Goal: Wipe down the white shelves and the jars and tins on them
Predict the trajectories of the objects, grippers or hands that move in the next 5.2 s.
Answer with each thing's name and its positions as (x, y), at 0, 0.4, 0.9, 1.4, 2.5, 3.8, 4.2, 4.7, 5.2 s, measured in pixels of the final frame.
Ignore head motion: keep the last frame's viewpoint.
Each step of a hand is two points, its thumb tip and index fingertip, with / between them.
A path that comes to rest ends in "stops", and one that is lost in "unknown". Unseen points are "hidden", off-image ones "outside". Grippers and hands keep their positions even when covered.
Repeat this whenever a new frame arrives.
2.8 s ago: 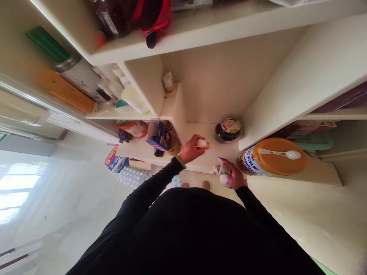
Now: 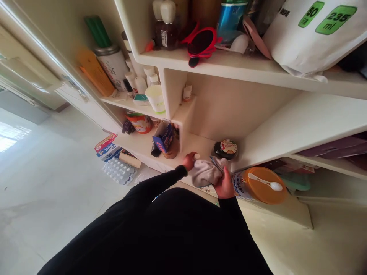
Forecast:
grey cloth with blue trim: (206, 172) (209, 170) (219, 161) (224, 166) (216, 147) (226, 149) (223, 162) (221, 162) (218, 163)
small white pill bottle: (186, 94) (186, 94) hidden hidden (204, 153) (197, 147) (191, 157) stops
small white-capped medicine bottle: (189, 88) (189, 88) (189, 88) (189, 88) (189, 88) (189, 88) (189, 88) (189, 88) (198, 104)
left hand: (198, 161)/(198, 156) (198, 162)/(199, 152) (193, 107)/(194, 93) (194, 92)/(195, 91) (214, 157)/(210, 156) (198, 155)/(198, 144) (190, 161)/(191, 155) (201, 149)/(202, 139) (196, 85)/(197, 89)
right hand: (224, 166)/(214, 162) (224, 166)/(218, 161) (233, 159)/(228, 154) (233, 161)/(228, 157) (222, 143)/(220, 145) (232, 147)/(236, 144) (231, 158)/(231, 157) (228, 158)/(229, 155) (227, 158)/(226, 155)

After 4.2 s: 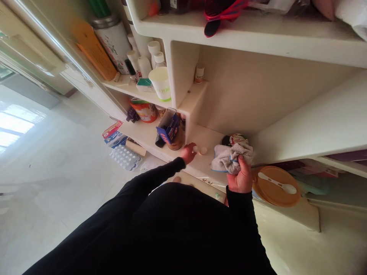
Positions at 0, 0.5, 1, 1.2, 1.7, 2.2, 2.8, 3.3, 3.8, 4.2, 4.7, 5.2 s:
grey cloth with blue trim: (231, 157) (229, 158) (225, 159) (230, 159) (242, 151) (244, 147) (231, 144) (228, 142) (217, 140) (235, 142) (209, 145) (224, 136)
small white-capped medicine bottle: (199, 73) (199, 73) (208, 93) (212, 102) (224, 127) (218, 141) (214, 147) (211, 144) (203, 145) (210, 142) hidden hidden
left hand: (195, 153)/(197, 148) (208, 143)/(209, 131) (208, 67)/(209, 72) (205, 75)/(204, 79) (228, 133)/(227, 125) (220, 148)/(222, 140) (218, 151)/(219, 145) (216, 149)/(216, 146) (208, 147)/(209, 147) (214, 150)/(214, 139) (213, 156)/(204, 156) (218, 149)/(208, 151)
right hand: (241, 154)/(241, 153) (237, 154)/(238, 150) (236, 154)/(235, 151) (240, 156)/(239, 152) (260, 153)/(254, 142) (252, 151)/(243, 138) (232, 142)/(235, 138) (223, 143)/(230, 139) (214, 143)/(222, 139) (249, 140)/(239, 137) (207, 149)/(209, 140) (219, 139)/(225, 134)

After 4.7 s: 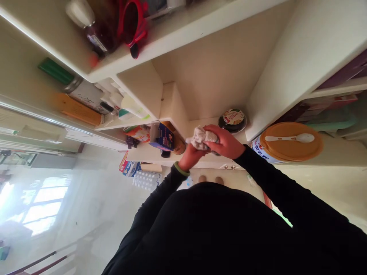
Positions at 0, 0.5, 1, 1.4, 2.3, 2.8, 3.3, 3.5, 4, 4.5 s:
grey cloth with blue trim: (201, 138) (210, 124) (210, 125) (209, 126) (210, 136) (210, 150) (216, 158) (218, 158) (212, 136) hidden
small white-capped medicine bottle: hidden hidden hidden hidden (204, 134) (201, 132) (184, 130) (203, 141) (208, 143) (213, 145)
left hand: (212, 146)/(205, 149) (210, 137)/(206, 143) (211, 139)/(204, 139) (213, 141)/(206, 134) (209, 137)/(201, 131) (203, 136)/(200, 128) (186, 132)/(185, 128) (203, 145)/(203, 137) (213, 148)/(211, 142) (211, 151)/(211, 141)
right hand: (201, 142)/(200, 133) (206, 128)/(210, 120) (206, 126)/(211, 121) (206, 129)/(210, 122) (210, 132)/(204, 126) (206, 147)/(203, 132) (218, 141)/(212, 150) (216, 136)/(213, 145) (213, 145)/(214, 134) unknown

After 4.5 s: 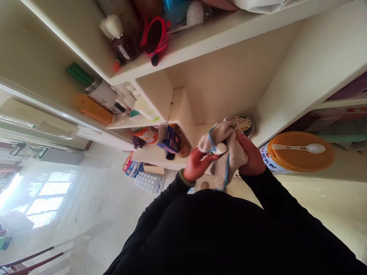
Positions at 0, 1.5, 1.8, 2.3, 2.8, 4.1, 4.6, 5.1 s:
grey cloth with blue trim: hidden (220, 151) (219, 146) (214, 150) (204, 146) (201, 129) (201, 129) (194, 94)
small white-capped medicine bottle: (220, 149) hidden hidden (204, 136) (192, 132) hidden hidden (194, 141)
left hand: (218, 155)/(218, 145) (218, 156)/(214, 152) (219, 152)/(212, 142) (212, 140)/(202, 133) (197, 133)/(192, 132) (175, 80)/(177, 91) unknown

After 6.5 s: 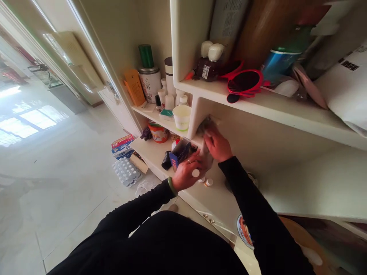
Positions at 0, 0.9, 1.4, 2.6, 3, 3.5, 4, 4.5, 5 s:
grey cloth with blue trim: (205, 136) (208, 156) (228, 151) (210, 135) (216, 141) (214, 139) (210, 140) (202, 153) (202, 152)
left hand: (201, 170)/(203, 172) (198, 175)/(202, 177) (199, 175)/(201, 177) (199, 175)/(201, 178) (199, 175)/(201, 178) stops
right hand: (204, 135)/(201, 129) (211, 154)/(207, 148) (230, 145)/(235, 140) (208, 125)/(208, 122) (209, 118)/(211, 122) (213, 121)/(214, 119) (205, 128)/(207, 127) (200, 141)/(199, 135) (200, 144)/(198, 137)

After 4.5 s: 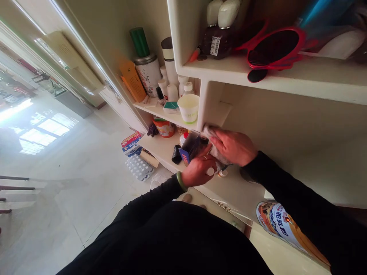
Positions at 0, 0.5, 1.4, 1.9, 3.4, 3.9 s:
grey cloth with blue trim: (214, 145) (214, 143) (224, 125) (220, 121) (212, 137) (205, 118)
right hand: (211, 132)/(209, 126) (211, 135)/(207, 127) (219, 131)/(215, 123) (222, 109)/(214, 105) (217, 141)/(209, 141) (202, 114)/(209, 108)

